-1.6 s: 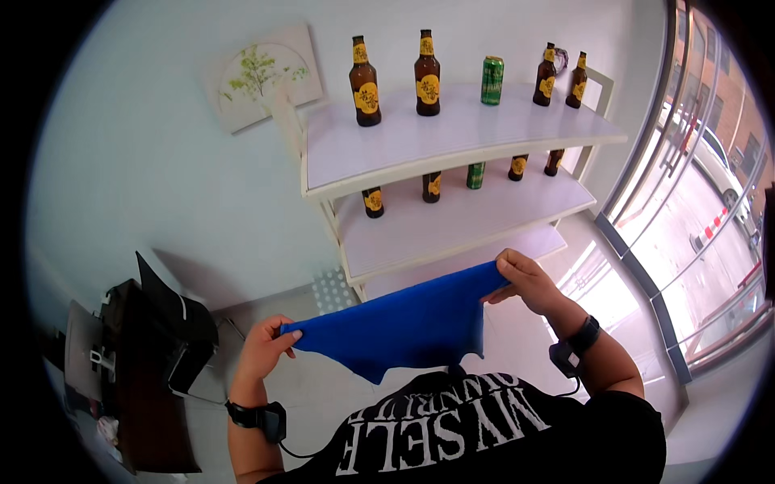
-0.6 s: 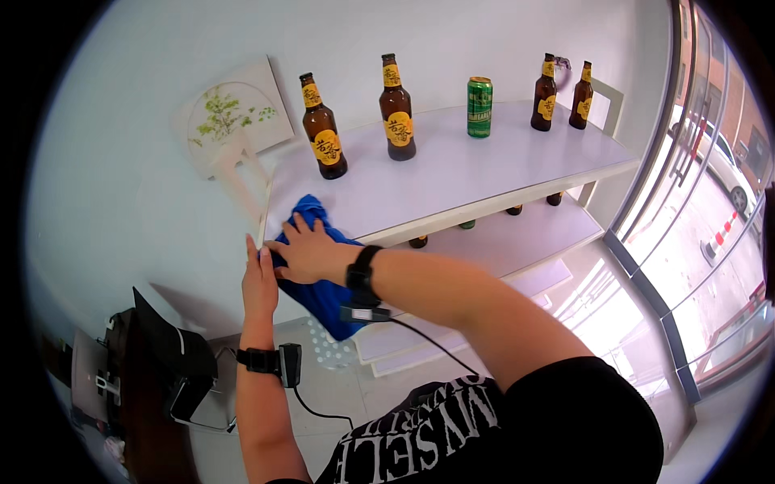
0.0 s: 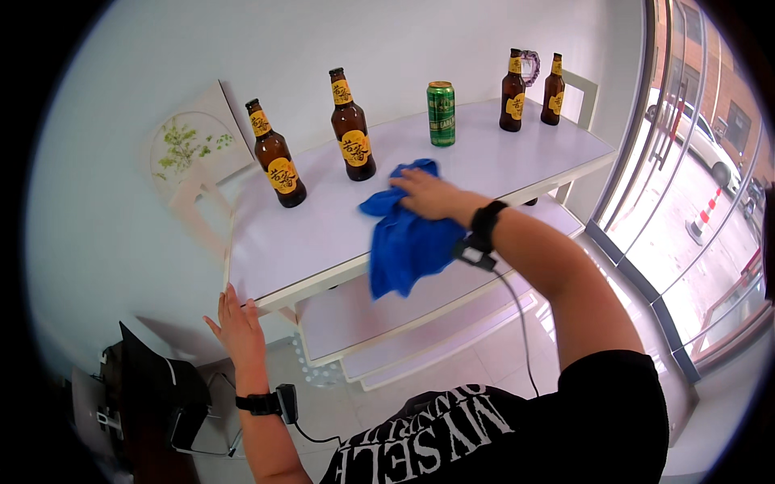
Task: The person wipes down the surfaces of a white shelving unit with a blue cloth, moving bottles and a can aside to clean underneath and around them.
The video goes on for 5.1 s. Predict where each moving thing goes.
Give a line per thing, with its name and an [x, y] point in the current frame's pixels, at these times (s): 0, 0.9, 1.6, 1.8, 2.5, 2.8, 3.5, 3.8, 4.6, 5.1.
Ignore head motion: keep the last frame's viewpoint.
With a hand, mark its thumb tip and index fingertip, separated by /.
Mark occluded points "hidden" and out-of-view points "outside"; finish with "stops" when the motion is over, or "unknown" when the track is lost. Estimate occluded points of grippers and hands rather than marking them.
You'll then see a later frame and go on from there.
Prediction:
blue cloth: [406, 230] [533, 182] [515, 190] [476, 206] [353, 282] [273, 224] [280, 243] [268, 222] [267, 188] [271, 246]
left hand: [249, 304]/[227, 287] [241, 314]/[226, 296] [249, 309]/[232, 292] [257, 306]/[239, 290] [267, 316]/[249, 288] [257, 314]/[244, 290] [260, 320]/[248, 294] [254, 327]/[246, 300] stops
right hand: [403, 203]/[394, 181] [536, 161]/[544, 147] [506, 179]/[510, 153] [473, 203]/[465, 173] [356, 266]/[328, 279] [241, 213]/[232, 211] [262, 247]/[262, 245] [249, 223]/[247, 216] [252, 197]/[254, 186] [259, 279]/[252, 257]

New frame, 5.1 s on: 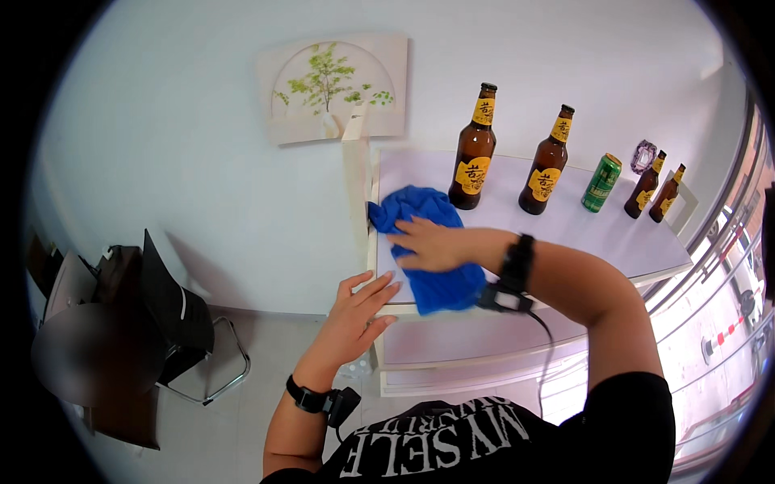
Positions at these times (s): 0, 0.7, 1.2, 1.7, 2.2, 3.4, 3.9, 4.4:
blue cloth: [424, 236] [398, 141] [385, 137] [394, 177] [407, 234] [452, 264] [475, 264] [521, 269]
left hand: [392, 320]/[398, 287] [398, 318]/[405, 287] [403, 320]/[409, 288] [401, 324]/[408, 289] [399, 319]/[402, 287] [363, 347]/[380, 303] unknown
right hand: [399, 266]/[389, 237] [398, 94]/[398, 71] [378, 100]/[384, 90] [380, 174]/[388, 162] [407, 247]/[388, 231] [427, 245]/[414, 198] [488, 308]/[466, 281] [540, 300]/[518, 273]

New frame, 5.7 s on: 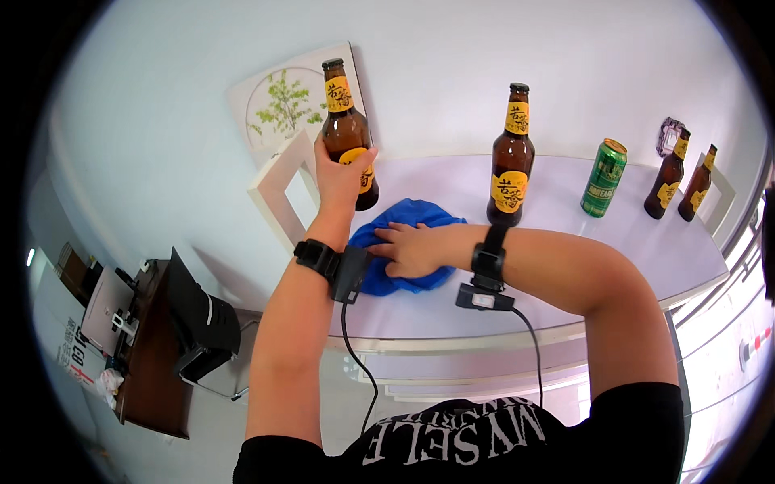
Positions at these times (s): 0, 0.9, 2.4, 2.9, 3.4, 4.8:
blue cloth: [403, 242] [459, 161] [582, 265] [577, 268] [496, 245] [572, 273]
brown beer bottle with yellow label: [348, 143] [348, 161] [382, 165] stops
brown beer bottle with yellow label: [511, 163] [511, 163] [511, 163] [506, 162] [477, 120] [464, 153]
left hand: [376, 152]/[338, 129] [370, 175]/[328, 148] [406, 181]/[354, 148] [527, 188]/[480, 137] [500, 144]/[458, 104] [481, 165]/[446, 136]
right hand: [387, 271]/[369, 251] [438, 163]/[454, 154] [594, 286]/[581, 260] [566, 315]/[556, 273] [483, 297]/[456, 272] [567, 316]/[559, 278]

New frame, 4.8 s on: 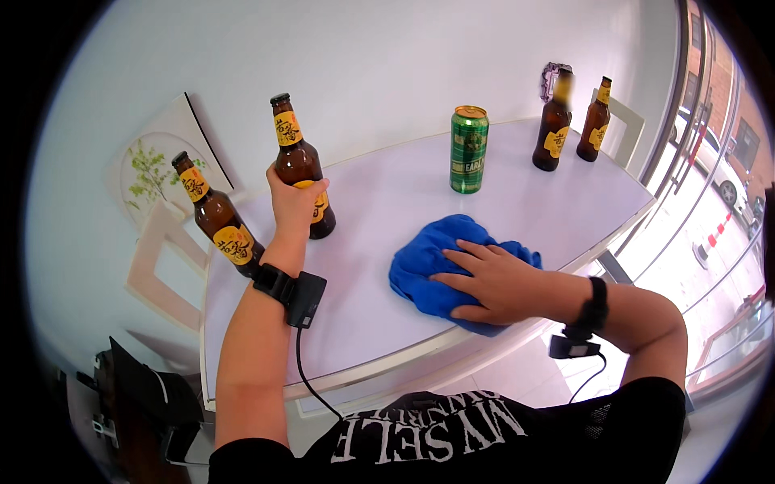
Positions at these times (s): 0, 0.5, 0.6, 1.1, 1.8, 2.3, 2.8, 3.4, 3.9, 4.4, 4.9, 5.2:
blue cloth: [448, 266] [568, 226] [589, 210] [585, 217] [372, 323] [273, 358] [272, 356] [273, 357] [270, 361] [269, 362] [285, 361] [413, 327]
left hand: [324, 181]/[284, 161] [319, 180]/[274, 164] [319, 180]/[273, 162] [317, 192]/[253, 181] [238, 354]/[222, 326] [226, 349]/[226, 325] [224, 347]/[227, 321] [227, 347]/[229, 320] [228, 348]/[229, 320] [228, 348]/[229, 321] [230, 346]/[223, 323] [228, 359]/[218, 333]
right hand: [455, 313]/[435, 275] [575, 246]/[573, 221] [592, 223]/[595, 204] [586, 229]/[590, 210] [372, 366]/[365, 324] [257, 406]/[239, 380] [254, 403]/[237, 378] [257, 402]/[240, 378] [257, 402]/[240, 379] [257, 403]/[239, 380] [283, 404]/[260, 379] [415, 374]/[398, 340]

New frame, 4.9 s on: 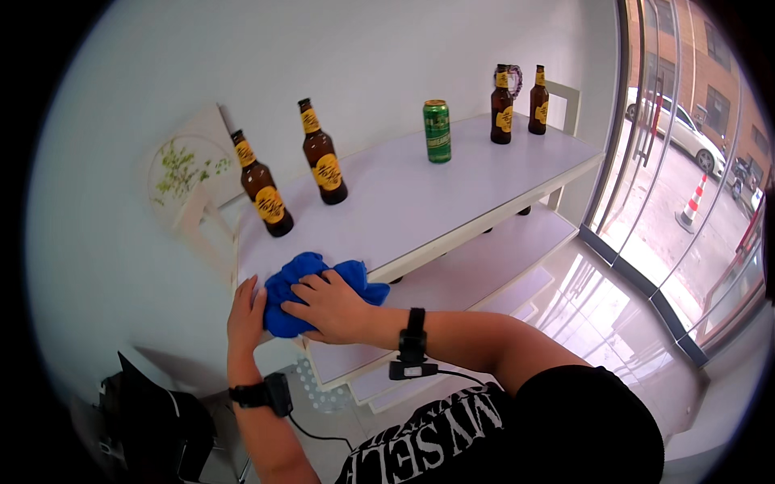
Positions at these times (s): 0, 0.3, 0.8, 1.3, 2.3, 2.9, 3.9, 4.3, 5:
blue cloth: [311, 287] [412, 243] [547, 169] [545, 162] [546, 162] [543, 163] [431, 180] [419, 165] [375, 153]
green beer can: [437, 132] [437, 132] [437, 132] [437, 132] [400, 135] [373, 156] stops
left hand: [259, 292]/[252, 277] [254, 311]/[245, 291] [282, 258]/[263, 231] [419, 113]/[375, 105] [394, 141]/[366, 132] [375, 163]/[347, 154] [393, 158]/[340, 149] [390, 161]/[339, 150] [387, 165]/[349, 154]
right hand: [308, 332]/[289, 305] [419, 284]/[402, 251] [548, 172]/[542, 159] [546, 162]/[543, 148] [546, 168]/[545, 150] [549, 162]/[544, 150] [453, 198]/[421, 181] [412, 183]/[393, 171] [370, 165]/[364, 153]

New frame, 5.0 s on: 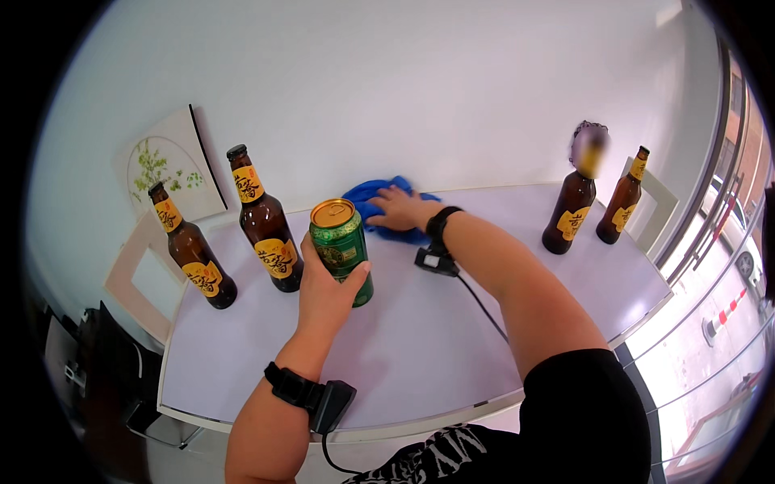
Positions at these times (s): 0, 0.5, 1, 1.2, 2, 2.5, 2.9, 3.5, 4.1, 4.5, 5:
blue cloth: [385, 206] [502, 194] [447, 251] [429, 321] [517, 293] [466, 243] [400, 206] [368, 330] [405, 348] [543, 279] [640, 263]
green beer can: [343, 252] [337, 253] [344, 254] [340, 255] [341, 254] [328, 233] [279, 217] [323, 233] [351, 251] [412, 254] [449, 240]
left hand: [366, 266]/[320, 230] [362, 267]/[318, 232] [364, 261]/[317, 225] [357, 260]/[310, 224] [366, 267]/[306, 217] [368, 252]/[302, 202] [337, 230]/[271, 197] [357, 245]/[298, 205] [363, 256]/[314, 213] [391, 261]/[361, 217] [431, 247]/[396, 214]
right hand: [371, 224]/[374, 200] [480, 192]/[500, 185] [424, 272]/[439, 249] [429, 359]/[420, 315] [537, 306]/[535, 237] [462, 269]/[449, 224] [371, 246]/[360, 209] [376, 413]/[344, 378] [420, 406]/[394, 372] [566, 304]/[541, 298] [655, 287]/[642, 274]

